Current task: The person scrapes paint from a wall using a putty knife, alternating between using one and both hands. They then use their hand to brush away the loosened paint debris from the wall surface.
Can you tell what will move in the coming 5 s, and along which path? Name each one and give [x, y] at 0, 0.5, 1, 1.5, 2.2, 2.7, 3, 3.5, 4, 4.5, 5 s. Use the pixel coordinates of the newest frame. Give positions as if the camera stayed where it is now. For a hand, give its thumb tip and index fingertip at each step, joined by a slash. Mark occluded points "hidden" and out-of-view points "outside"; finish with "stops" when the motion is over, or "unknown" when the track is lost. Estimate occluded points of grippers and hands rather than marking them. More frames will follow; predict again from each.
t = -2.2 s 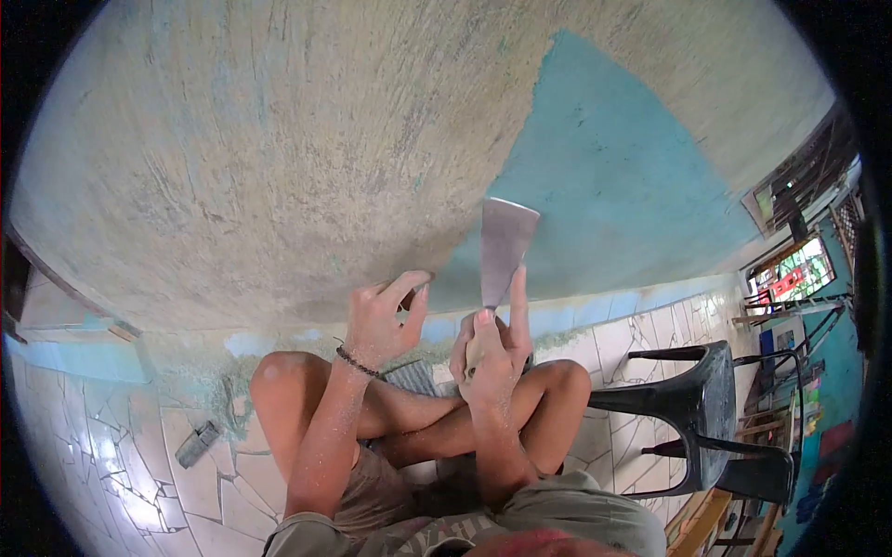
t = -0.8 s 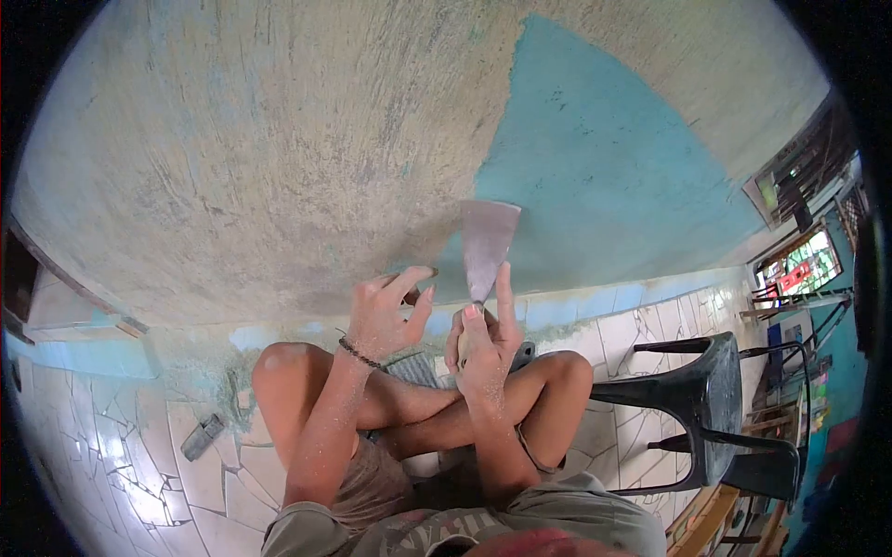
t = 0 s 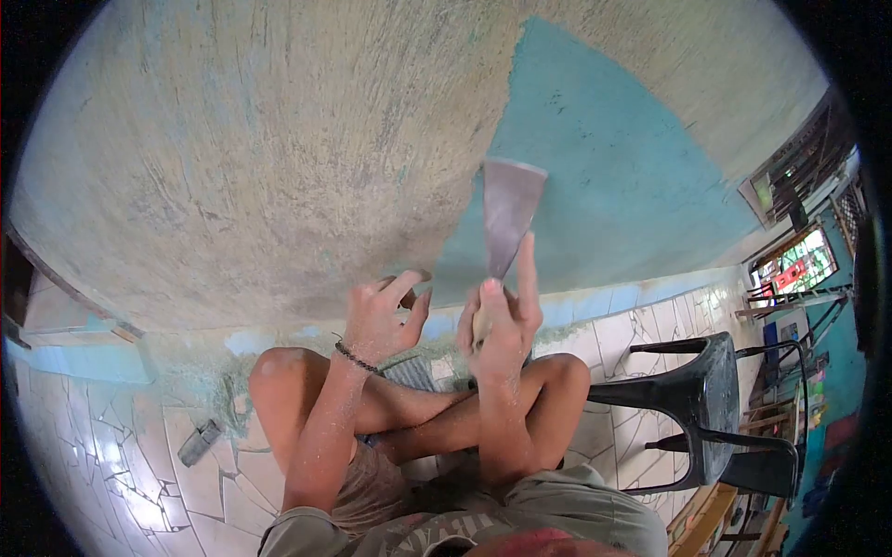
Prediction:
metal putty knife: [503, 242] [497, 253] [498, 253] [502, 251] [495, 258] [494, 261] [501, 244] [503, 243] [504, 247] [514, 233] [494, 263]
right hand: [490, 280]/[520, 239] [483, 293]/[518, 251] [484, 294]/[521, 252] [487, 295]/[523, 251] [484, 295]/[514, 251] [484, 301]/[514, 257] [489, 288]/[520, 244] [487, 286]/[523, 241] [494, 283]/[528, 238] [501, 277]/[534, 229] [482, 298]/[512, 259]

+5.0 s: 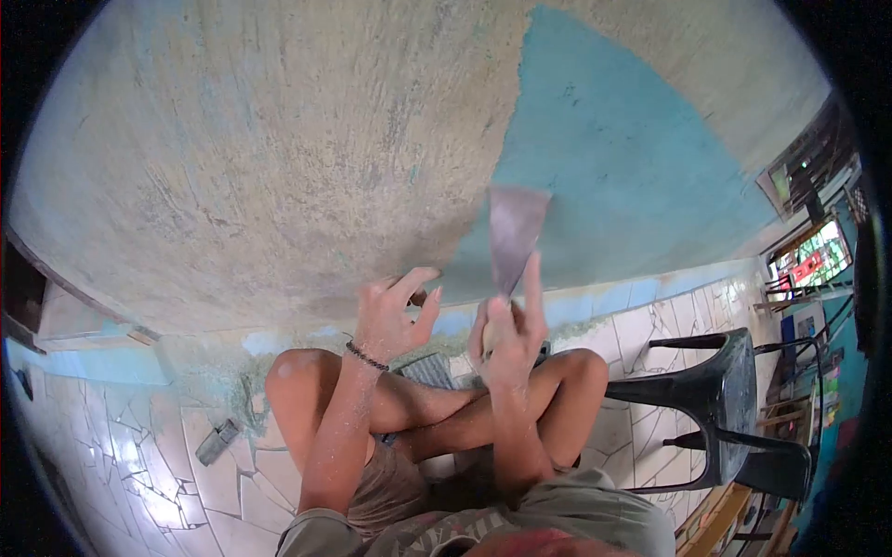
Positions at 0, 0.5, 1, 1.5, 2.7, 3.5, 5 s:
metal putty knife: [510, 262] [510, 258] [505, 263] [489, 296] [487, 289] [501, 262] [494, 279]
left hand: [435, 292]/[436, 277] [437, 293]/[436, 277] [442, 298]/[442, 282] [444, 299]/[444, 284] [442, 298]/[440, 288] [447, 304]/[444, 293] [453, 306]/[449, 297]
right hand: [499, 298]/[529, 257] [500, 295]/[529, 251] [496, 299]/[523, 258] [482, 329]/[507, 292] [476, 316]/[503, 281] [489, 299]/[520, 257] [486, 306]/[512, 269]

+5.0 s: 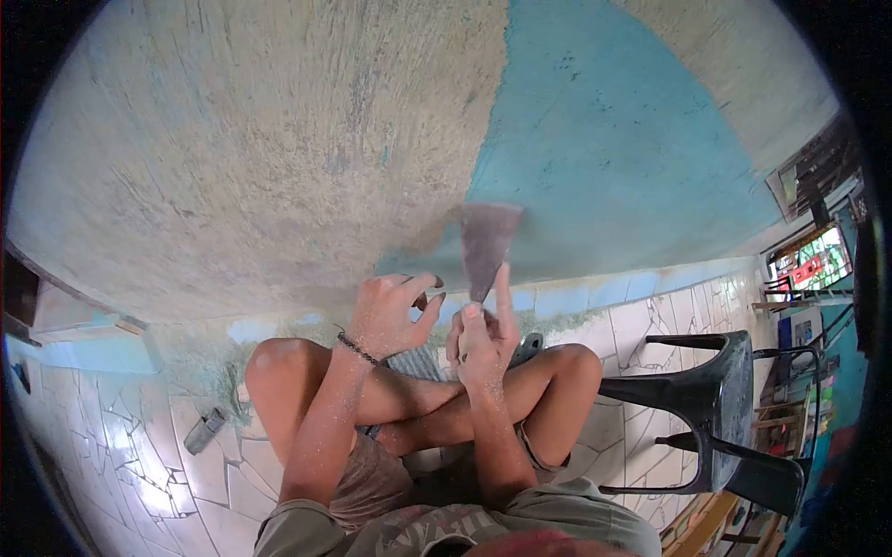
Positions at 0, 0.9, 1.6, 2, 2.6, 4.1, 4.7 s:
metal putty knife: [482, 272] [484, 278] [479, 282] [483, 275] [488, 268] [500, 255] [489, 263]

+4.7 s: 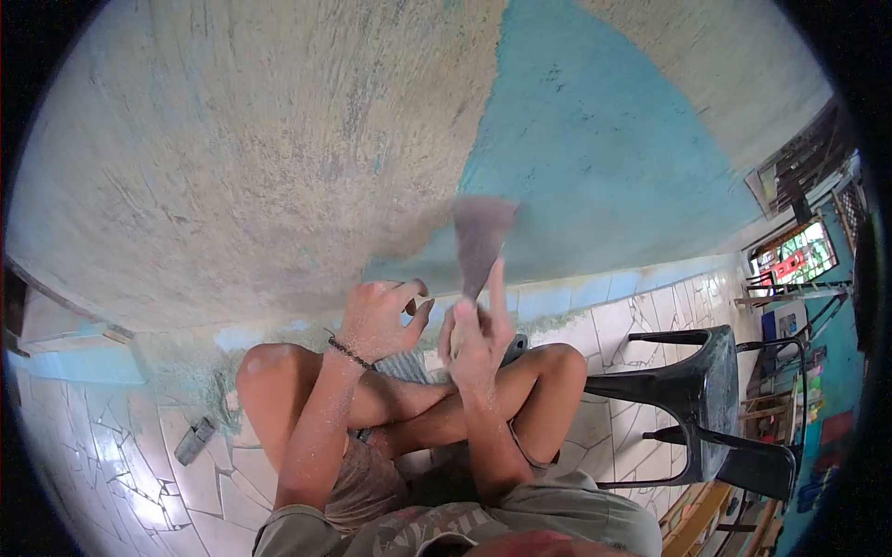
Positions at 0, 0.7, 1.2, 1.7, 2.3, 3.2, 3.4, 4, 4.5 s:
metal putty knife: [475, 266] [479, 260] [469, 279] [496, 238] [483, 261] [513, 209] [534, 180] [597, 310] [704, 228]
left hand: [425, 307]/[418, 299] [419, 305]/[412, 299] [427, 308]/[421, 303] [422, 310]/[418, 303] [418, 306]/[412, 298] [419, 308]/[413, 300] [430, 309]/[426, 300] [537, 200]/[572, 138] [475, 249]/[529, 229]
right hand: [464, 299]/[498, 258] [469, 302]/[500, 261] [459, 314]/[486, 274] [482, 286]/[511, 241] [472, 304]/[501, 259] [494, 253]/[532, 201] [518, 240]/[550, 182] [578, 339]/[581, 319] [686, 257]/[698, 238]

